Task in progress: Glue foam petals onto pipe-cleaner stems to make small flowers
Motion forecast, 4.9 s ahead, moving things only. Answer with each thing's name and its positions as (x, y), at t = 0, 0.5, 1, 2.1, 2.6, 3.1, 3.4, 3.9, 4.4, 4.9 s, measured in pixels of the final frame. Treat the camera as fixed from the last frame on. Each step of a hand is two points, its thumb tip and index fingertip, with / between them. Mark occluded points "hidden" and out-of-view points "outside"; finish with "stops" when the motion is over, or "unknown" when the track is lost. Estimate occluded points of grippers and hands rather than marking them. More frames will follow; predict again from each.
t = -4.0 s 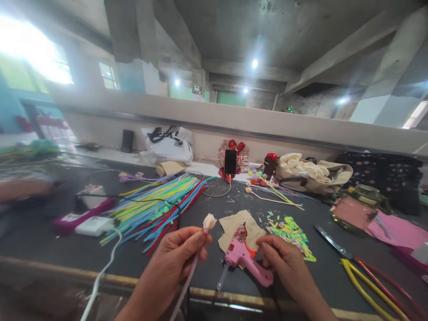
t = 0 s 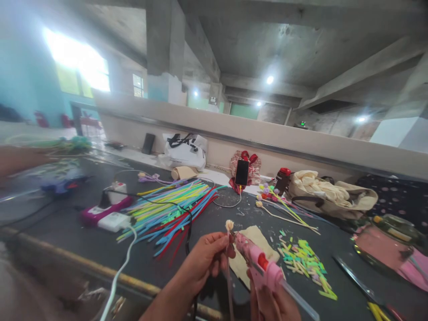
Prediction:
pink hot glue gun: hidden hidden (258, 269) (256, 280) stops
lilac pipe-cleaner stem with cream flower: (228, 251) (225, 249) (223, 246) (218, 259) (217, 259) (225, 260) (238, 263) (232, 264) stops
small cream foam petal: hidden hidden hidden hidden hidden (285, 239) (276, 245) (239, 261) stops
left hand: (232, 237)/(233, 251) (228, 235)/(231, 237) (226, 237)/(226, 235) (225, 256)/(222, 257) (224, 256)/(220, 256) (233, 259)/(228, 259) (246, 256)/(244, 266) (235, 255)/(237, 276) (237, 257)/(238, 273) (235, 255)/(239, 280)

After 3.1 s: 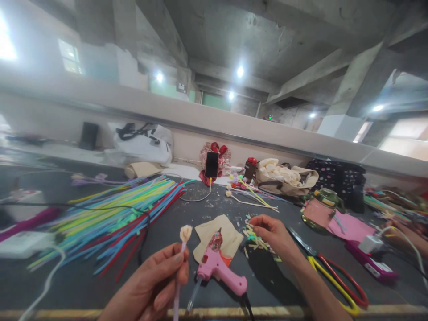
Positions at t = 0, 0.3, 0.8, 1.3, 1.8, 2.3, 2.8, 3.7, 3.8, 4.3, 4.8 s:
lilac pipe-cleaner stem with cream flower: (181, 259) (194, 259) (188, 261) (191, 261) (190, 263) (187, 262) (189, 268) (187, 275) (188, 277) (189, 282) (189, 281)
small cream foam petal: (248, 223) (237, 231) (197, 256) (195, 256) (195, 259) (199, 258) (197, 263) (203, 247) (204, 246) (200, 256) (201, 257)
left hand: (190, 256)/(185, 257) (203, 250)/(201, 260) (192, 251)/(193, 272) (195, 253)/(196, 269) (193, 251)/(196, 276) (191, 249)/(194, 273) (195, 257)/(195, 280) (196, 259)/(198, 275) (198, 260)/(200, 277) (199, 265)/(199, 283) (201, 264)/(199, 283)
right hand: (254, 227)/(250, 226) (236, 232)/(235, 236) (204, 257)/(199, 264) (201, 258)/(197, 265) (197, 263)/(194, 266) (203, 258)/(201, 257) (198, 262)/(200, 268) (211, 241)/(210, 248) (210, 241)/(209, 248) (206, 251)/(205, 257) (210, 252)/(206, 260)

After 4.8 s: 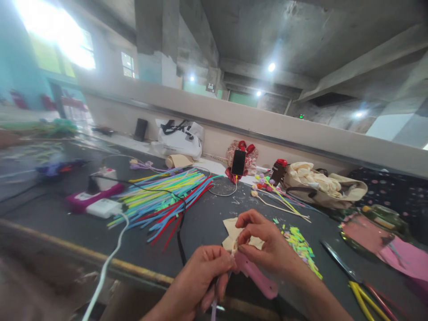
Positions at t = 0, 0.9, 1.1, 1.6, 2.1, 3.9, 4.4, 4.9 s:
pink hot glue gun: (247, 267) (247, 267) (247, 267) (247, 267) (247, 267) (241, 252) (244, 259) (244, 259)
lilac pipe-cleaner stem with cream flower: (225, 268) (227, 271) (227, 271) (227, 270) (223, 263) hidden (216, 256) (212, 232)
small cream foam petal: (235, 249) (238, 255) (238, 254) (237, 254) (238, 249) hidden (221, 234) (217, 211)
right hand: (243, 246)/(241, 252) (245, 256)/(243, 260) (246, 257)/(246, 259) (245, 249)/(248, 255) (250, 246)/(240, 233) (251, 248)/(245, 247) unknown

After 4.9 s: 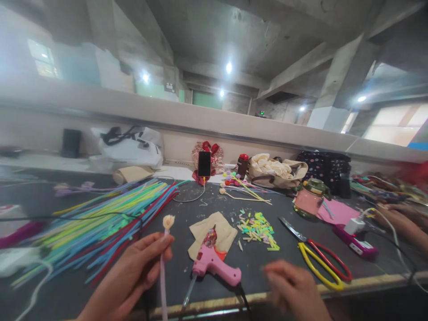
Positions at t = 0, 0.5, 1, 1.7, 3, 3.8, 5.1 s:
lilac pipe-cleaner stem with cream flower: (165, 247) (166, 248) (167, 248) (168, 248) (169, 254) (163, 256) (187, 257)
small cream foam petal: (170, 222) (173, 223) (174, 224) (175, 224) (173, 227) (165, 227) (189, 228)
small pale pink foam petal: hidden hidden hidden (257, 214) (177, 238) (173, 245) hidden
left hand: (177, 241)/(169, 250) (175, 237)/(174, 245) (178, 237)/(171, 249) (178, 235)/(173, 250) (177, 240)/(176, 249) (170, 240)/(171, 250) (198, 238)/(195, 248)
right hand: (267, 274)/(260, 275) (266, 238)/(263, 241) (266, 233)/(261, 234) (258, 216)/(256, 213) (182, 242)/(179, 240) (173, 239)/(176, 245) (223, 260)/(218, 249)

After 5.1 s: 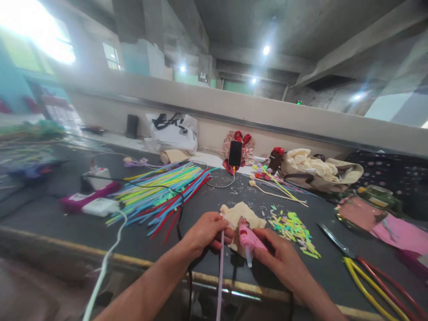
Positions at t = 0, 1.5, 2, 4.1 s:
pink hot glue gun: (248, 238) (249, 232) (247, 232) (258, 235)
lilac pipe-cleaner stem with cream flower: (223, 236) (215, 231) stops
small cream foam petal: (225, 210) (217, 207) stops
left hand: (232, 222)/(230, 230) (223, 218)/(219, 225) (221, 220)/(219, 226) (221, 222)/(220, 228)
right hand: (257, 249)/(251, 237) (254, 248)/(242, 254) (253, 248)/(240, 254) (264, 250)/(256, 249)

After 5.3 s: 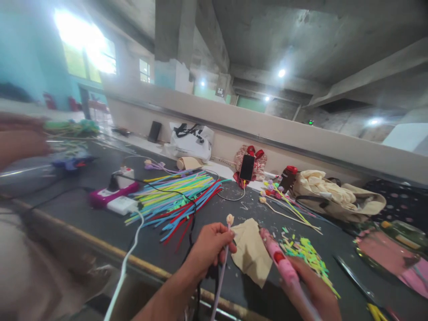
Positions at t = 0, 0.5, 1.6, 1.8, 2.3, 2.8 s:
pink hot glue gun: (279, 259) (272, 269) stops
lilac pipe-cleaner stem with cream flower: (227, 244) (236, 260) (244, 269) (244, 269) (245, 269) (240, 268)
small cream foam petal: (231, 219) (243, 231) hidden hidden hidden hidden
left hand: (235, 233)/(231, 241) (248, 249)/(243, 267) (257, 265)/(246, 282) (255, 267)/(246, 282) (256, 269)/(245, 283) (253, 264)/(242, 278)
right hand: (281, 278)/(276, 261) (268, 262)/(262, 260) (266, 252)/(265, 255) (264, 252)/(263, 256) (260, 254)/(259, 260) (258, 253)/(259, 256)

